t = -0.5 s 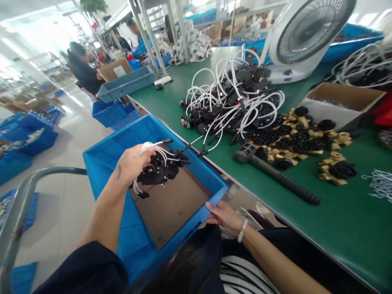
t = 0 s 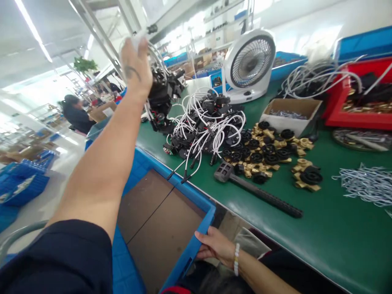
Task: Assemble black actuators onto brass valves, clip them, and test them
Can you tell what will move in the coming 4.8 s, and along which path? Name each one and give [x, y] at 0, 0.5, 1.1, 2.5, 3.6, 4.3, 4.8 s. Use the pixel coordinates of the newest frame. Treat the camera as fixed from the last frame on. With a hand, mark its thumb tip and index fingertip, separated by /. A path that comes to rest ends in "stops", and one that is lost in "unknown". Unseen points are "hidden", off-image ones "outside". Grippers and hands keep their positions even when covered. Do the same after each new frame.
large blue plastic crate: [154, 222] [137, 204] [122, 219] [111, 181] hidden [123, 194] [123, 194]
bunch of black actuators with white cables: [164, 94] [213, 110] [206, 108] hidden hidden hidden hidden
left hand: [151, 47]/[149, 49] [217, 93]/[207, 79] [153, 209]/[151, 208] [111, 160]/[97, 158] unknown
right hand: [195, 231]/[196, 235] [191, 233]/[198, 235] [148, 194]/[156, 200] [194, 182]/[192, 174] stops

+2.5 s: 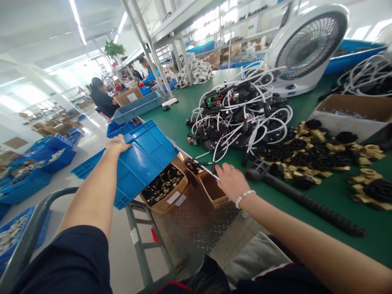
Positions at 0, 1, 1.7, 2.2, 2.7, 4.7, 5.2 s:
large blue plastic crate: [134, 163] hidden [141, 177] stops
right hand: [219, 177]/[217, 169] [221, 178]/[218, 167] [220, 177]/[218, 168] [220, 176]/[218, 168] [239, 203]/[232, 192] unknown

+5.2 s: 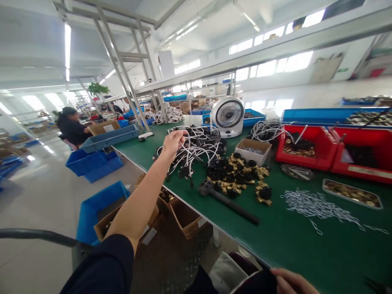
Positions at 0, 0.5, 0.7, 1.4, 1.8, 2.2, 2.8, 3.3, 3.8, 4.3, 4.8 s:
black actuator with white cable: [186, 171] [215, 188] [247, 207] [341, 268] [331, 263] [327, 266] [341, 275] [337, 273] [323, 263] [291, 244] outside
left hand: [183, 133]/[188, 135] [195, 126]/[202, 130] [249, 145]/[247, 160] outside/[282, 262] outside outside unknown

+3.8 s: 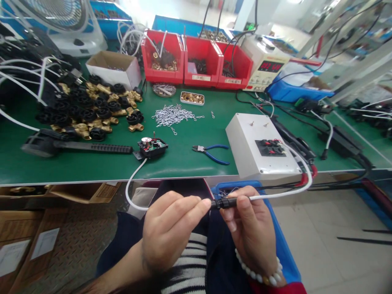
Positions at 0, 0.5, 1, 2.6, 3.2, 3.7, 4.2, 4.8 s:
black actuator with white cable: [153, 148] [157, 148] [180, 173] [182, 185] [189, 193] [183, 178] [181, 185] [182, 153]
white test cable with black connector: [228, 203] [212, 201] [212, 201] hidden hidden hidden hidden hidden
left hand: [202, 210]/[211, 204] [165, 150]/[152, 138] [164, 153]/[179, 165] [183, 192]/[178, 152] [201, 226]/[193, 167] [148, 169]/[173, 162] [139, 165]/[176, 155] [118, 136]/[114, 129]
right hand: [240, 194]/[233, 202] [246, 204]/[241, 207] [257, 115]/[251, 120] [323, 95]/[276, 102] [210, 164]/[193, 163] [188, 194]/[187, 166] [186, 217]/[193, 169] [175, 165]/[190, 143]

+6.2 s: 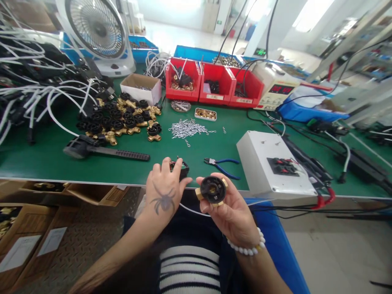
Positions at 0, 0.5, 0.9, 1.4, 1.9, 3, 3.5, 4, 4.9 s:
black actuator with white cable: [179, 169] [176, 162] [176, 162] [176, 162] [176, 166] [187, 167] [192, 164] [202, 174] [179, 167]
brass valve with black collar: [212, 191] [210, 197] [213, 201] [210, 208] [211, 199] [193, 205] [195, 192] [211, 208] [187, 183]
left hand: [185, 176]/[177, 160] [189, 169]/[188, 159] [196, 187]/[200, 186] [192, 189]/[193, 199] [162, 170]/[164, 170] [173, 168]/[179, 140] [203, 202]/[183, 147] [213, 213]/[191, 164] [188, 188]/[174, 161]
right hand: [216, 205]/[212, 176] [224, 205]/[207, 182] [225, 210]/[208, 185] [225, 220]/[204, 192] [226, 212]/[210, 184] [203, 202]/[191, 188] [206, 190]/[196, 177] unknown

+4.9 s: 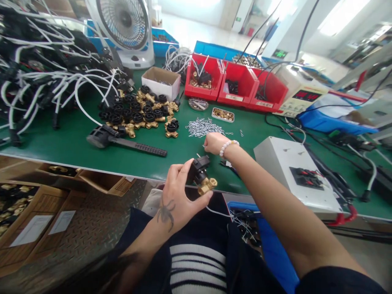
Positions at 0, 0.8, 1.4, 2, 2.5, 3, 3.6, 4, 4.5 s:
brass valve with black collar: [206, 185] [204, 196] [206, 192] [205, 181] [205, 183] stops
small metal retaining clip: hidden [203, 179] [203, 176] [201, 168] [204, 169] stops
blue-handled pliers: [229, 166] hidden hidden [233, 178] [285, 145] [294, 145] [332, 141] [286, 151] [257, 157]
left hand: [208, 190]/[194, 160] [204, 198]/[188, 158] [208, 196]/[197, 161] [206, 187]/[195, 156] [206, 189]/[198, 158] stops
right hand: [207, 149]/[206, 151] [212, 172]/[211, 175] [217, 168]/[217, 153] [231, 178]/[234, 175] [254, 159]/[250, 150] [256, 159]/[254, 141] [261, 154]/[261, 142] [250, 163]/[248, 155] [249, 161]/[246, 155]

